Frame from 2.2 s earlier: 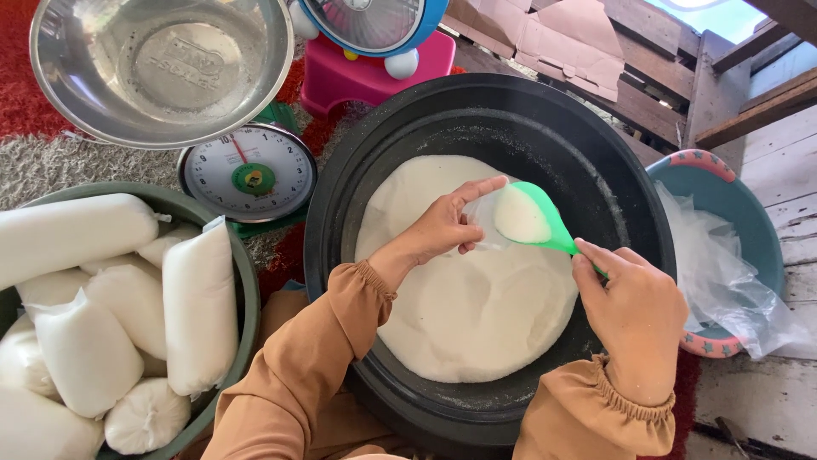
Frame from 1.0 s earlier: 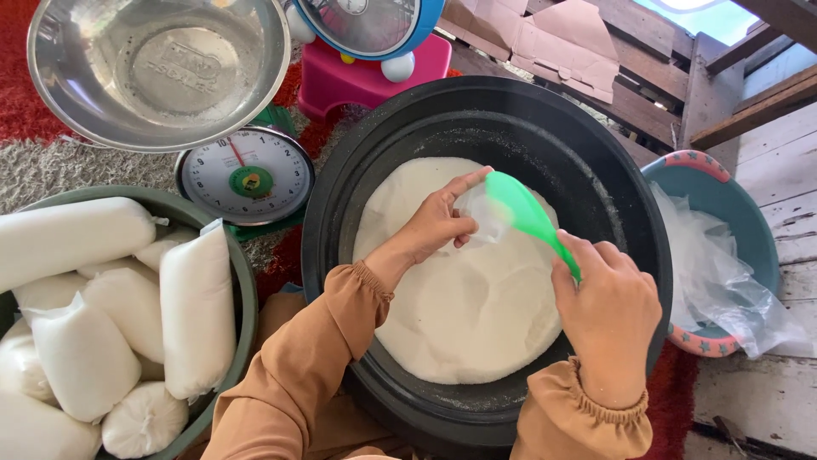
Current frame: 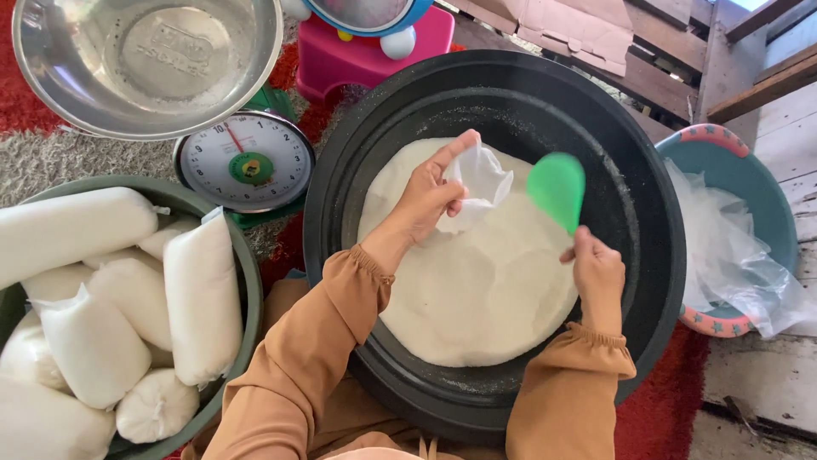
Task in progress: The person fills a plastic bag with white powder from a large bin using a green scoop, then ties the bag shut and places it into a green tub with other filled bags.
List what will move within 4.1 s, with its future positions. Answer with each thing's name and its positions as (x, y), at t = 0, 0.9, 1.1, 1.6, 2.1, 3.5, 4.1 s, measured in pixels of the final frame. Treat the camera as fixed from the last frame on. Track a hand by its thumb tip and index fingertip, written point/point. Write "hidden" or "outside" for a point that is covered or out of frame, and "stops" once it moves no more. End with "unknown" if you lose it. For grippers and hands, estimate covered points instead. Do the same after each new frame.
green plastic scoop: (562, 202) (458, 261) (505, 244) (549, 180) (525, 189) stops
left hand: (459, 195)/(470, 135) (462, 198)/(477, 138) (462, 195)/(475, 136) (471, 211)/(488, 146) stops
right hand: (581, 227)/(565, 256) (500, 270)/(486, 272) (554, 269)/(539, 254) (570, 242)/(559, 220) (537, 243)/(536, 219) (526, 241)/(536, 216) (523, 239)/(535, 212)

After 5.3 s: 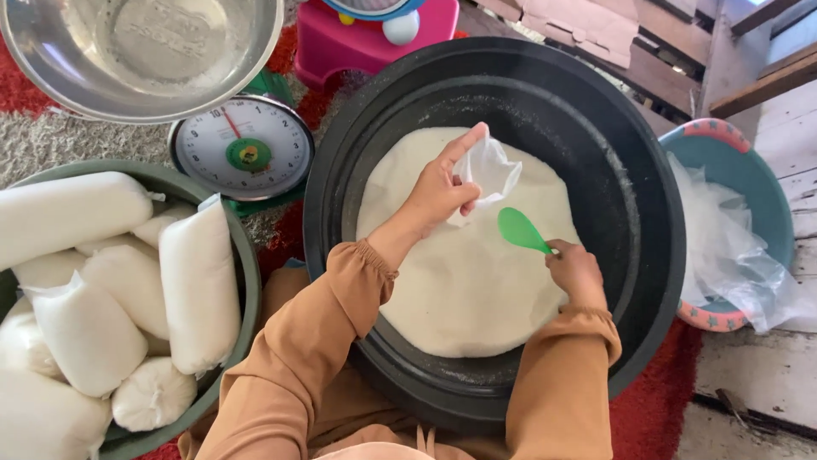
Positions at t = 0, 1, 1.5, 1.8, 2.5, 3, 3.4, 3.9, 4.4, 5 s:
green plastic scoop: (529, 235) (534, 230) (579, 186) (544, 177) (532, 181) (532, 181) (531, 181) (531, 182) (528, 180) (575, 244)
left hand: (474, 192)/(482, 128) (480, 190)/(490, 125) (480, 201)/(497, 135) (480, 203)/(496, 135) (481, 202)/(495, 135) (479, 203)/(496, 135) stops
right hand: (551, 262)/(547, 249) (574, 259)/(565, 244) (592, 240)/(589, 218) (551, 235)/(554, 209) (539, 236)/(545, 210) (537, 236)/(545, 211) (538, 234)/(549, 212) (534, 234)/(547, 210) (527, 233)/(541, 208) (599, 271)/(600, 253)

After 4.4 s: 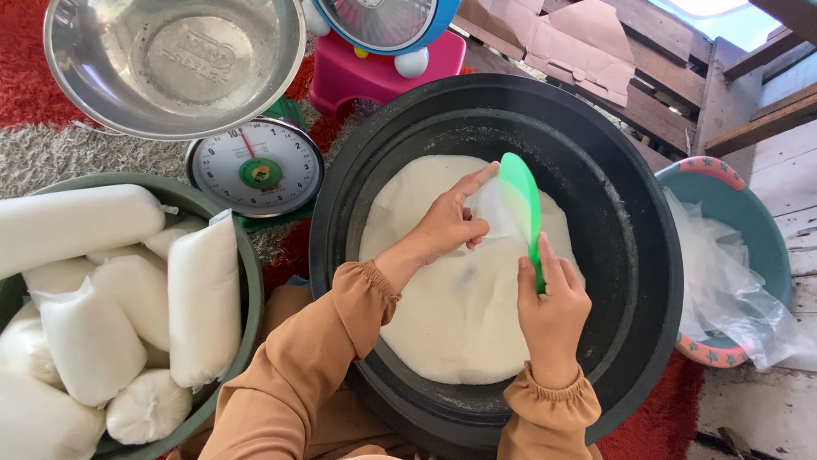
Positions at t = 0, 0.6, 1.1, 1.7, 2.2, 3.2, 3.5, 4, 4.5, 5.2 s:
green plastic scoop: (526, 208) (572, 270) (527, 306) (553, 271) (550, 202) (532, 201) (532, 201) (531, 201) stops
right hand: (526, 259)/(539, 235) (596, 297)/(597, 280) (555, 330)/(550, 323) (590, 300)/(580, 281) (566, 256)/(567, 231) (544, 252)/(548, 229) (544, 252)/(551, 230) (545, 252)/(550, 229) (542, 253)/(547, 231) (537, 252)/(542, 229)

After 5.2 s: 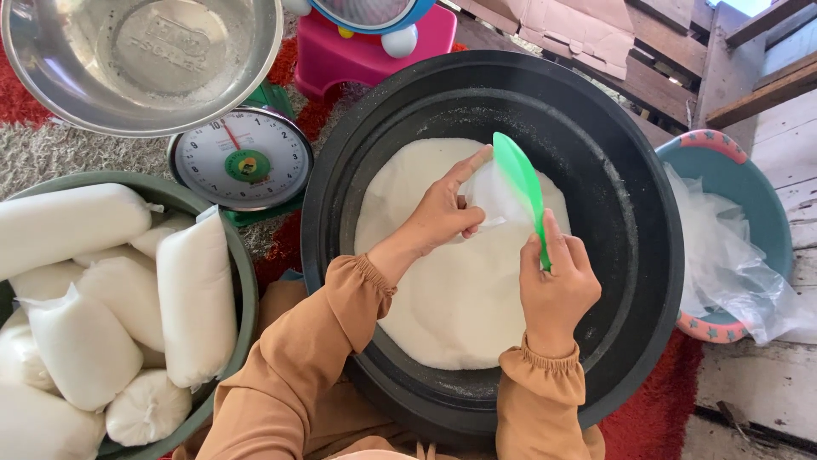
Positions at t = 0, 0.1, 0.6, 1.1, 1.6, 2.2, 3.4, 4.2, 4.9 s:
green plastic scoop: (526, 187) (528, 185) (539, 163) (566, 167) (529, 262) (410, 294) (554, 193) (527, 200) (528, 200)
clear plastic bag: (494, 195) (495, 195) (491, 202) (492, 213) (488, 200) (490, 195) (494, 203) (483, 206) (485, 206)
left hand: (475, 218)/(488, 150) (476, 216)/(489, 150) (471, 218)/(489, 156) (474, 201)/(495, 197) (462, 206)/(483, 163) (467, 211)/(494, 161) (475, 227)/(501, 160) (474, 222)/(492, 155) (475, 222)/(494, 154)
right hand: (540, 237)/(545, 213) (543, 234)/(549, 211) (513, 207)/(515, 226) (530, 221)/(530, 221) (560, 291)/(557, 291) (434, 300)/(430, 295) (588, 254)/(587, 228) (556, 253)/(550, 231) (552, 254)/(547, 229)

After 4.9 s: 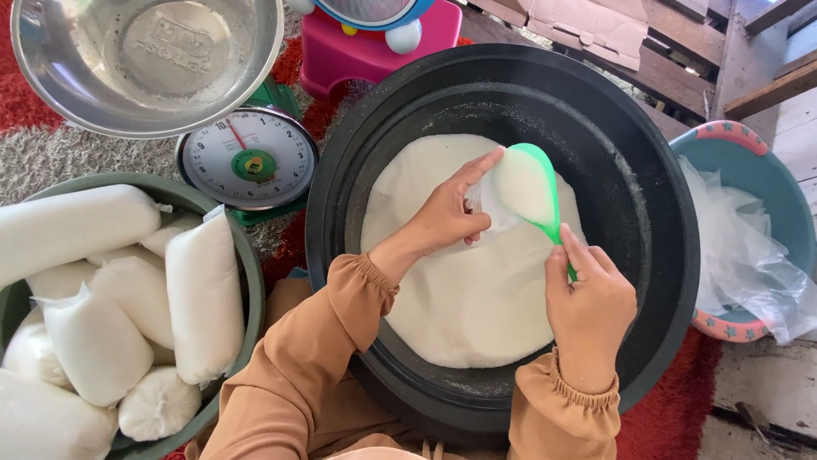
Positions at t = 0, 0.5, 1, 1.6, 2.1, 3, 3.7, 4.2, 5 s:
green plastic scoop: (535, 197) (533, 197) (532, 197) (533, 195) (490, 273) (507, 268) (556, 192) (533, 194) (528, 195)
right hand: (562, 251)/(556, 226) (559, 251)/(555, 226) (557, 252)/(554, 224) (550, 255)/(553, 225) (523, 290)/(516, 278) (555, 294)/(541, 280) (567, 255)/(568, 231) (543, 254)/(550, 229) (533, 256)/(546, 231)

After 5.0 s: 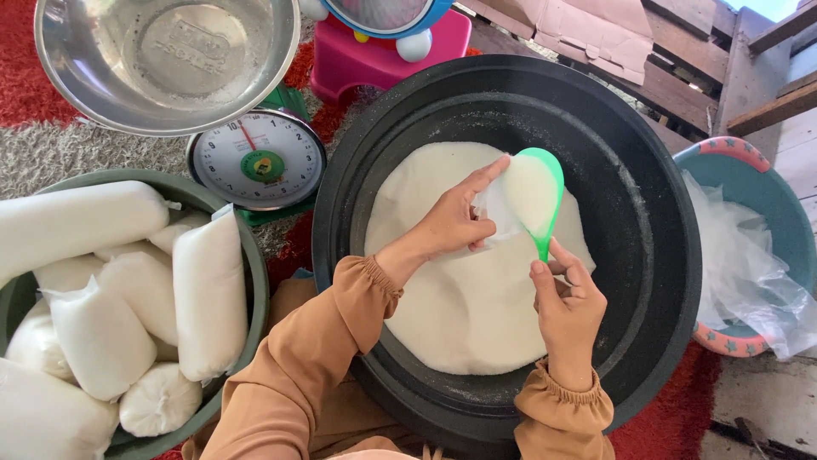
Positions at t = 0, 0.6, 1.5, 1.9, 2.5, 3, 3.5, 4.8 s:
green plastic scoop: (536, 204) (533, 206) (564, 212) (500, 288) (507, 281) (579, 205) (540, 209) (518, 258)
right hand: (540, 264)/(553, 240) (536, 265)/(552, 242) (564, 263)/(578, 242) (523, 305)/(523, 294) (556, 314)/(540, 294) (585, 272)/(594, 245) (548, 267)/(564, 245) (560, 196)/(551, 185)

